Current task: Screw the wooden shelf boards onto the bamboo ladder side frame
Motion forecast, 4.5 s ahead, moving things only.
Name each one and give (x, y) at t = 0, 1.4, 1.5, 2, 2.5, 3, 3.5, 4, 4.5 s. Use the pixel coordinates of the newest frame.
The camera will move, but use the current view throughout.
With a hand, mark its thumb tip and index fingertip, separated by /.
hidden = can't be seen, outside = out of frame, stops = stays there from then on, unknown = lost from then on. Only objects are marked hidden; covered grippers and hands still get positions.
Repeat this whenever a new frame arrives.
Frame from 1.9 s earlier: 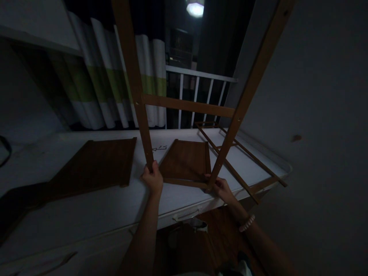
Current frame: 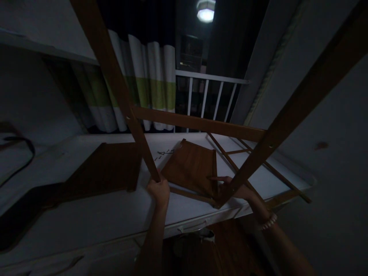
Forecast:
bamboo ladder side frame: (198, 124) (209, 131) (209, 132) (211, 128) (201, 120) (201, 129) (197, 111) (193, 107) (193, 106)
left hand: (159, 172)/(161, 172) (158, 173)/(160, 173) (158, 173)/(160, 173) (158, 172)/(160, 174) (159, 173)/(158, 170) (157, 173)/(161, 176) (161, 171)/(163, 170) (171, 178)/(173, 174) (170, 178)/(173, 175)
right hand: (221, 189)/(212, 177) (184, 154)/(180, 151) (186, 155)/(181, 154) (183, 144)/(179, 144) unknown

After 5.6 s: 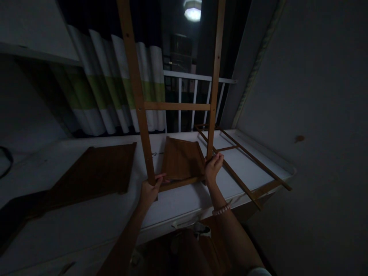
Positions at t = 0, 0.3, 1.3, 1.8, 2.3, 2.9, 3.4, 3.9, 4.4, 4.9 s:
bamboo ladder side frame: (177, 107) (181, 109) (190, 111) (189, 109) (197, 109) (200, 110) (198, 107) (206, 104) (205, 105) (202, 104)
wooden shelf board: (182, 159) (182, 159) (184, 162) (183, 162) (180, 165) (178, 167) (175, 165) stops
left hand: (163, 177)/(166, 175) (163, 178)/(165, 176) (155, 174)/(164, 171) (173, 170)/(173, 171) (164, 173)/(167, 172) (164, 178)/(170, 180) (160, 175)/(168, 185) unknown
right hand: (217, 154)/(215, 156) (220, 156)/(217, 158) (225, 158)/(221, 159) (224, 157)/(220, 158) (229, 159)/(226, 160) (230, 161)/(227, 161) (228, 160)/(225, 159) (228, 160)/(226, 159) (228, 158)/(225, 157) (227, 153)/(224, 155)

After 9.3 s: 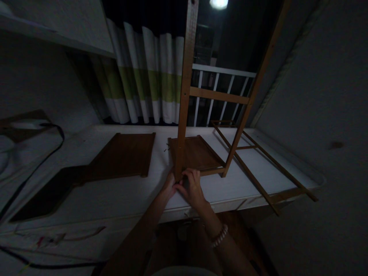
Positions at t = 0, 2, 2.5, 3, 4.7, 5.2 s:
bamboo ladder side frame: (219, 96) (223, 98) (231, 100) (230, 99) (256, 97) (244, 97)
right hand: (175, 186)/(181, 173) (177, 190)/(180, 177) (177, 188)/(182, 181) (177, 189)/(184, 182) (186, 185)/(187, 182) (184, 187)/(187, 180)

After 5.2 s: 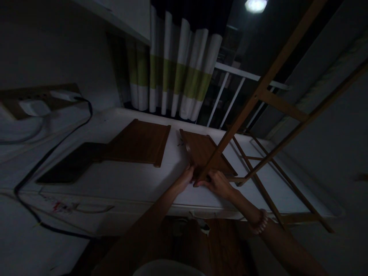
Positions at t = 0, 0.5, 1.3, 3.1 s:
bamboo ladder side frame: (283, 106) (291, 106) (316, 112) (272, 113)
left hand: (197, 164)/(199, 164) (199, 160)/(201, 159) (200, 165)/(203, 164) (198, 168)/(199, 172)
right hand: (198, 184)/(200, 178) (199, 181)/(199, 172) (206, 187)/(200, 179) (198, 185)/(197, 181)

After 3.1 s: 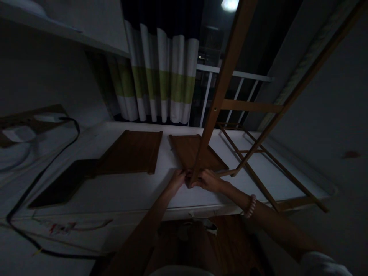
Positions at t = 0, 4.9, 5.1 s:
bamboo ladder side frame: (252, 107) (243, 105) (244, 105)
wooden shelf board: (195, 153) (205, 152) (205, 152)
left hand: (191, 170)/(193, 174) (179, 184)/(178, 180) (182, 186)/(180, 172)
right hand: (192, 186)/(192, 182) (190, 175)/(193, 172) (190, 176)/(194, 173)

